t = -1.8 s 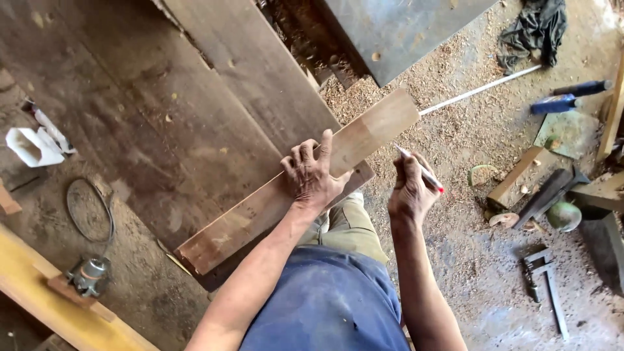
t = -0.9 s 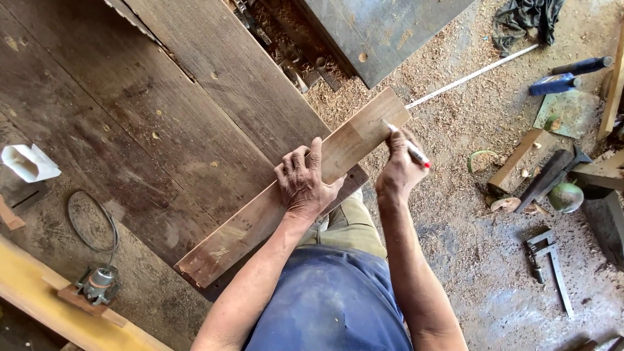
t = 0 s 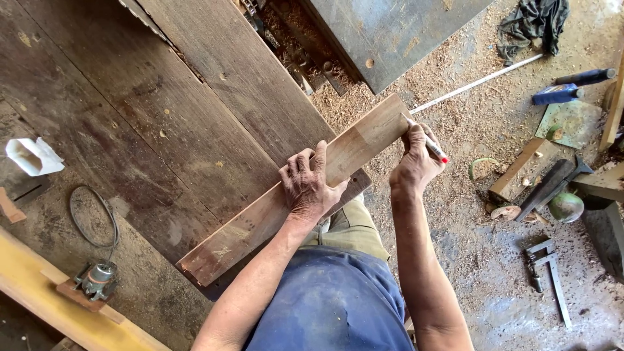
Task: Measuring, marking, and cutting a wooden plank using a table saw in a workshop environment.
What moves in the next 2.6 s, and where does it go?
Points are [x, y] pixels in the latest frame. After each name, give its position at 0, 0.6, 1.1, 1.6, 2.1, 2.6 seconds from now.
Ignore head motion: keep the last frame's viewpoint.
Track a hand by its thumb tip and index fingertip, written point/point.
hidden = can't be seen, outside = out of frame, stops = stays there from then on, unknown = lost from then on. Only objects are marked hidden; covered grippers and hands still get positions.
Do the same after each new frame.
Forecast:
long wooden plank: [296, 190] [296, 190] [297, 190] [299, 189] [309, 186] [306, 189]
white marker pen with red end: [426, 139] [414, 147] [426, 139] [427, 139] [412, 151] [388, 170]
left hand: [348, 181]/[322, 142] [348, 179]/[323, 142] [347, 179]/[322, 143] [345, 176]/[322, 142] [272, 197]/[267, 176] [272, 202]/[269, 190]
right hand: [419, 124]/[423, 126] [403, 133]/[411, 135] [417, 122]/[423, 124] [416, 124]/[422, 127] [400, 138]/[407, 140] [376, 155]/[384, 157]

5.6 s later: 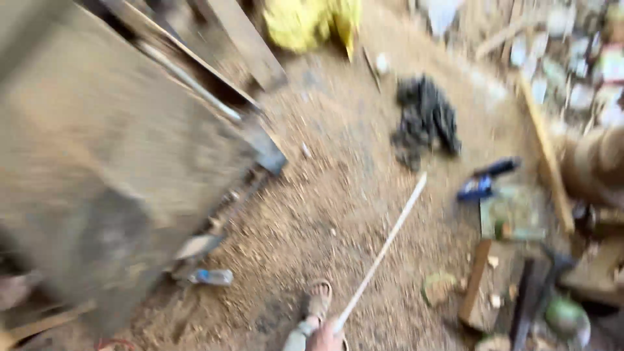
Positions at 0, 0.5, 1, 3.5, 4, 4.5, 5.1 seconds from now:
white marker pen with red end: hidden hidden [206, 322] hidden [229, 268] [210, 286] hidden
long white measuring ruler: [380, 255] outside outside hidden outside outside outside
left hand: [349, 318]/[346, 306] outside outside outside outside outside outside

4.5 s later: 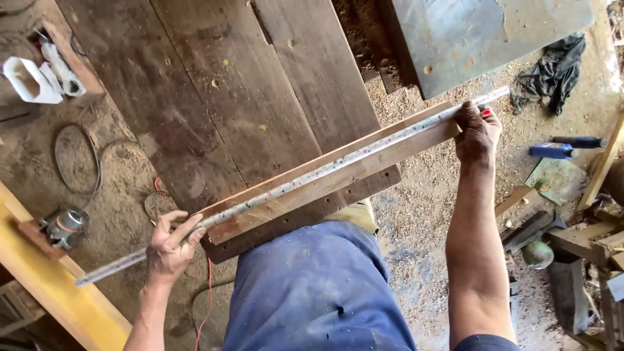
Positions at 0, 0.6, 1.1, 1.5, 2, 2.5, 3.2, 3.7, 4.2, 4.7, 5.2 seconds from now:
long wooden plank: [330, 175] [345, 167] [347, 167] [348, 167] [348, 167] [348, 166] [342, 172] [337, 173] [339, 171] [341, 170] [337, 173]
white marker pen with red end: [484, 114] hidden hidden hidden hidden hidden [487, 116] [480, 117] [437, 192] [313, 203] [335, 197]
long white measuring ruler: [297, 182] [325, 170] [327, 170] [329, 170] [329, 170] [329, 169] [328, 170] [315, 175] [324, 171] [322, 172] [316, 176]
left hand: [202, 231]/[200, 218] [200, 229]/[196, 213] [205, 228]/[200, 210] [205, 229]/[201, 210] [206, 229]/[202, 209] [206, 229]/[202, 209] [222, 210]/[227, 210] [226, 199]/[268, 194] [239, 202]/[267, 197] [244, 207]/[270, 195] [245, 208]/[269, 197]
right hand: [467, 99]/[470, 107] [467, 99]/[471, 106] [471, 97]/[469, 104] [472, 98]/[472, 104] [473, 98]/[471, 104] [472, 98]/[470, 102] [470, 100]/[475, 108] [466, 100]/[471, 107] [403, 182]/[395, 179] [297, 205]/[294, 200] [323, 192]/[320, 189]

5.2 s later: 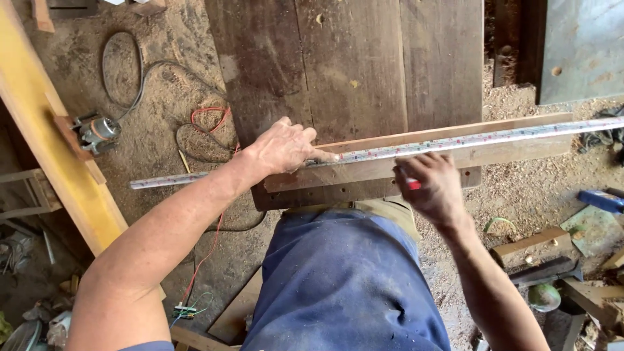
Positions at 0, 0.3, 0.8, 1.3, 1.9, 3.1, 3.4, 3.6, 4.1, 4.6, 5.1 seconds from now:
long wooden plank: [417, 156] [421, 156] [426, 153] [424, 153] [424, 156] [424, 155] [424, 155] [425, 155] [436, 150] [432, 149] [426, 155]
white marker pen with red end: [409, 180] [330, 188] [286, 209] [422, 181] [435, 178] [432, 167] [525, 162] [516, 154] [315, 182] [256, 203] [463, 201]
long white measuring ruler: [390, 152] [390, 151] [393, 150] [397, 151] [397, 151] [393, 150] [393, 150] [393, 150] [412, 147] [407, 149] [406, 148]
left hand: [305, 163]/[333, 160] [309, 150]/[332, 161] [307, 155]/[312, 163] [304, 170]/[304, 163] [304, 167]/[306, 162] [302, 164]/[312, 157] [301, 164]/[313, 157] [302, 163]/[319, 158] [303, 160]/[325, 157] [304, 160]/[313, 161] [293, 168]/[316, 138]
right hand: [396, 172]/[394, 167] [337, 183]/[333, 176] [289, 195]/[285, 188] [405, 181]/[400, 164] [413, 170]/[410, 166] [442, 163]/[434, 159] [498, 153]/[498, 155] [499, 145]/[501, 145] [326, 173]/[333, 170] [273, 190]/[267, 182] [448, 190]/[442, 176]

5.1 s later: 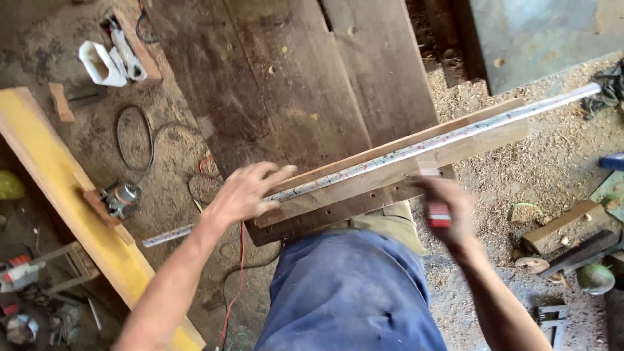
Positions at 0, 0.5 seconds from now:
white marker pen with red end: [436, 203] [546, 221]
long white measuring ruler: [375, 163] [341, 154]
left hand: [277, 202]/[292, 171] [242, 215]/[235, 198]
right hand: [420, 194]/[410, 183] [534, 204]/[523, 197]

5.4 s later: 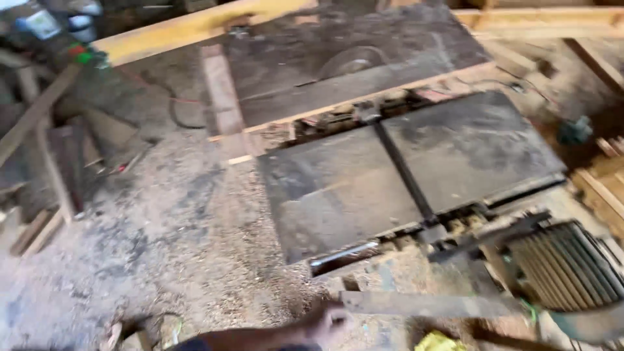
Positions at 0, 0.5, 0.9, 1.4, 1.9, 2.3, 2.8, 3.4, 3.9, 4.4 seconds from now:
long wooden plank: [226, 102] [206, 96] [171, 114] [197, 86] [201, 46] [206, 49] [213, 47] [214, 42] [216, 40] [221, 44]
left hand: [347, 316]/[341, 320] [239, 151]/[239, 153] [167, 208]/[168, 199] [155, 151]/[163, 148] [170, 122]/[188, 107] [179, 119]/[196, 110] [182, 118]/[200, 110] [184, 110]/[202, 103] [178, 119]/[201, 103] [175, 131]/[200, 111]

